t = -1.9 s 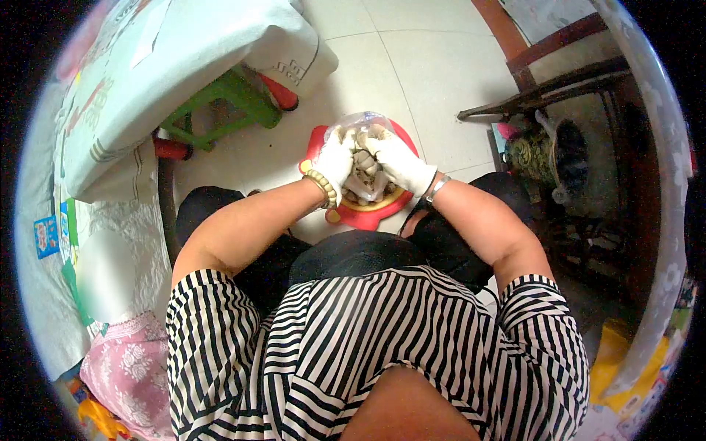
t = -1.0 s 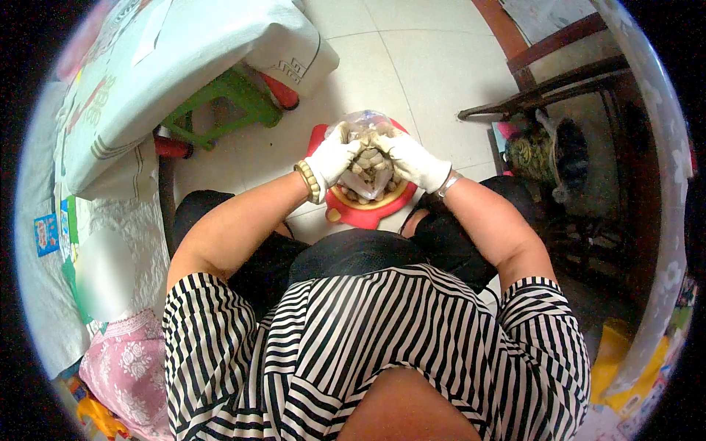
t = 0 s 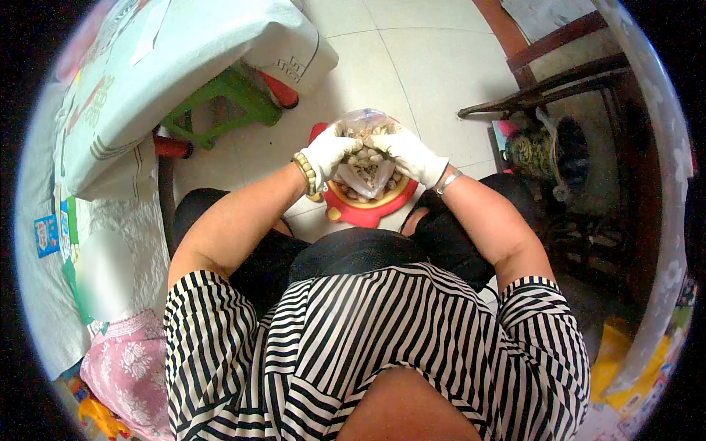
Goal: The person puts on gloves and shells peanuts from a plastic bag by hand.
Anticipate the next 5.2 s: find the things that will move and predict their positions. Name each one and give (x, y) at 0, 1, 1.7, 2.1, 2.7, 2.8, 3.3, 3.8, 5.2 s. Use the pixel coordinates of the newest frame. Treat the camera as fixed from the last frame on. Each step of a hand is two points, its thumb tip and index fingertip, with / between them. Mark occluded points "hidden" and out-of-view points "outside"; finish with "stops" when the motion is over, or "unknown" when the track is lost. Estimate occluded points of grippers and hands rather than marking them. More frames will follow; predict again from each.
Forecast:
left hand: (362, 139)/(367, 129) (365, 137)/(370, 132) (358, 136)/(362, 131) (361, 131)/(373, 131) (351, 128)/(359, 127) (350, 128)/(358, 126) (356, 130)/(360, 130) (365, 133)/(368, 129) (359, 132)/(361, 127)
right hand: (370, 139)/(360, 131) (374, 135)/(368, 131) (368, 149)/(361, 147) (368, 147)/(363, 144) (373, 145)/(368, 141) (372, 146)/(365, 142) (371, 142)/(366, 135) (363, 147)/(357, 137) (370, 135)/(362, 129)

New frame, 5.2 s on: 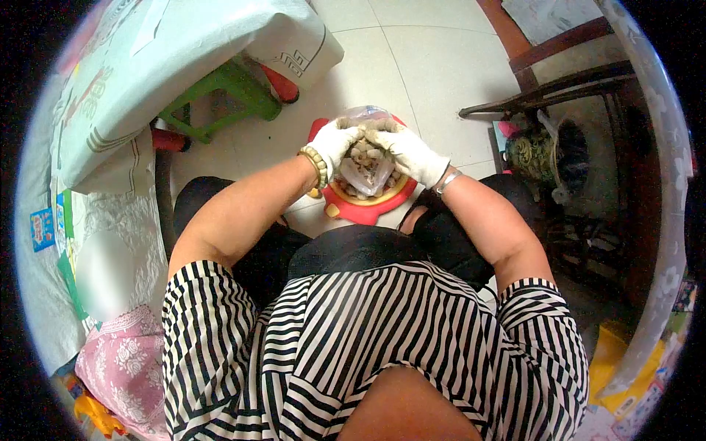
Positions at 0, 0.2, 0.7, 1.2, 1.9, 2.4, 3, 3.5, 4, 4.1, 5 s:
left hand: (362, 128)/(364, 123) (362, 128)/(367, 124) (362, 129)/(366, 128) (365, 130)/(371, 126) (361, 127)/(363, 123) (360, 127)/(361, 123) (358, 130)/(358, 127) (370, 136)/(368, 132) stops
right hand: (373, 131)/(365, 125) (369, 135)/(363, 131) (375, 135)/(368, 129) (378, 133)/(372, 125) (378, 127)/(368, 124) (380, 129)/(368, 126) (381, 131)/(375, 127) (379, 133)/(375, 126) (381, 135)/(379, 131) stops

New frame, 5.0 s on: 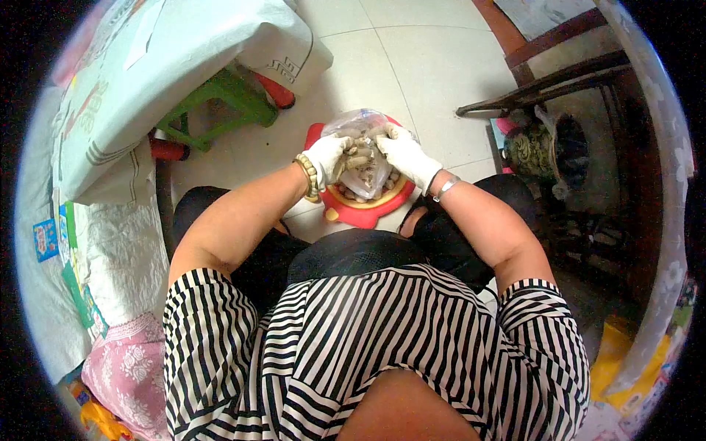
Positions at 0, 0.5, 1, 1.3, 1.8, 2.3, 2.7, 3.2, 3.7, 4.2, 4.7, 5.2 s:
left hand: (352, 139)/(364, 136) (366, 133)/(377, 126) (362, 136)/(360, 131) (359, 135)/(360, 132) (359, 149)/(362, 139) (372, 142)/(373, 139) (374, 144)/(374, 142) (369, 131)/(379, 139) (369, 130)/(379, 130) (367, 136)/(377, 136) (367, 146)/(369, 138) (365, 148)/(371, 147)
right hand: (378, 138)/(372, 136) (365, 145)/(360, 143) (366, 145)/(365, 139) (369, 137)/(367, 132) (375, 146)/(367, 134) (370, 154)/(366, 138) (367, 157)/(366, 142) (369, 150)/(368, 138) (375, 136)/(370, 131) (375, 134)/(368, 129) (371, 142)/(364, 133) (373, 141)/(366, 136)

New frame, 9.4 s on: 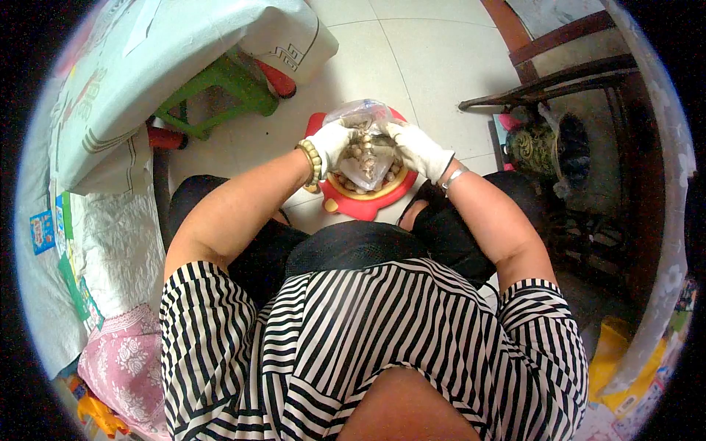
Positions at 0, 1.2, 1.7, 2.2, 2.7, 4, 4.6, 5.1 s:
left hand: (365, 128)/(375, 122) (361, 111)/(376, 125) (370, 135)/(369, 130) (360, 132)/(360, 127) (359, 122)/(366, 119) (365, 133)/(368, 134) (370, 126)/(367, 129) (368, 128)/(365, 135)
right hand: (381, 127)/(371, 126) (380, 128)/(380, 124) (376, 127)/(368, 126) (385, 118)/(370, 127) (384, 114)/(369, 126) (378, 123)/(375, 125) (406, 161)/(409, 160) (391, 156)/(393, 156)

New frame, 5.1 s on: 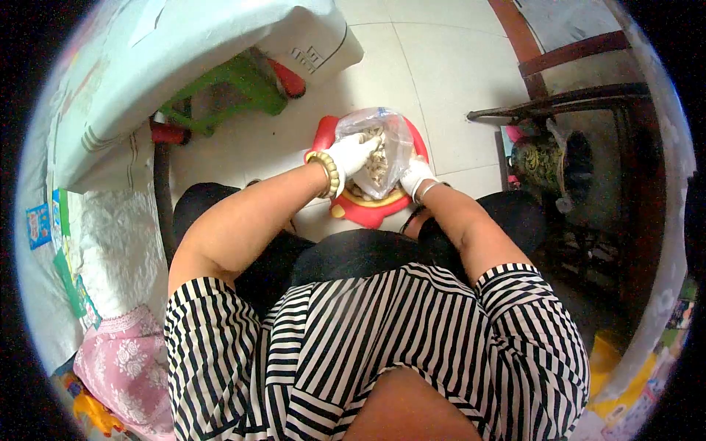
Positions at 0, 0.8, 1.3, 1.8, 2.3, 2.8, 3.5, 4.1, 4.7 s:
peanuts in the shell: hidden (399, 154) (381, 148) (386, 155) (385, 163) (390, 162) (383, 152) (381, 153) (377, 147)
left hand: (380, 139)/(375, 145) (394, 154)/(394, 142) (383, 149)/(390, 135) (388, 162)/(391, 146) (390, 163)/(392, 151) (394, 162)/(395, 148) (384, 148)/(395, 149) (381, 142)/(396, 148) (371, 139)/(384, 135)
right hand: (398, 165)/(400, 164) (404, 146)/(393, 147) (401, 133)/(385, 135) (389, 149)/(376, 147) (387, 154)/(374, 159) (394, 158)/(383, 152) (383, 160)/(378, 149) (385, 155)/(379, 149) (397, 146)/(392, 136)

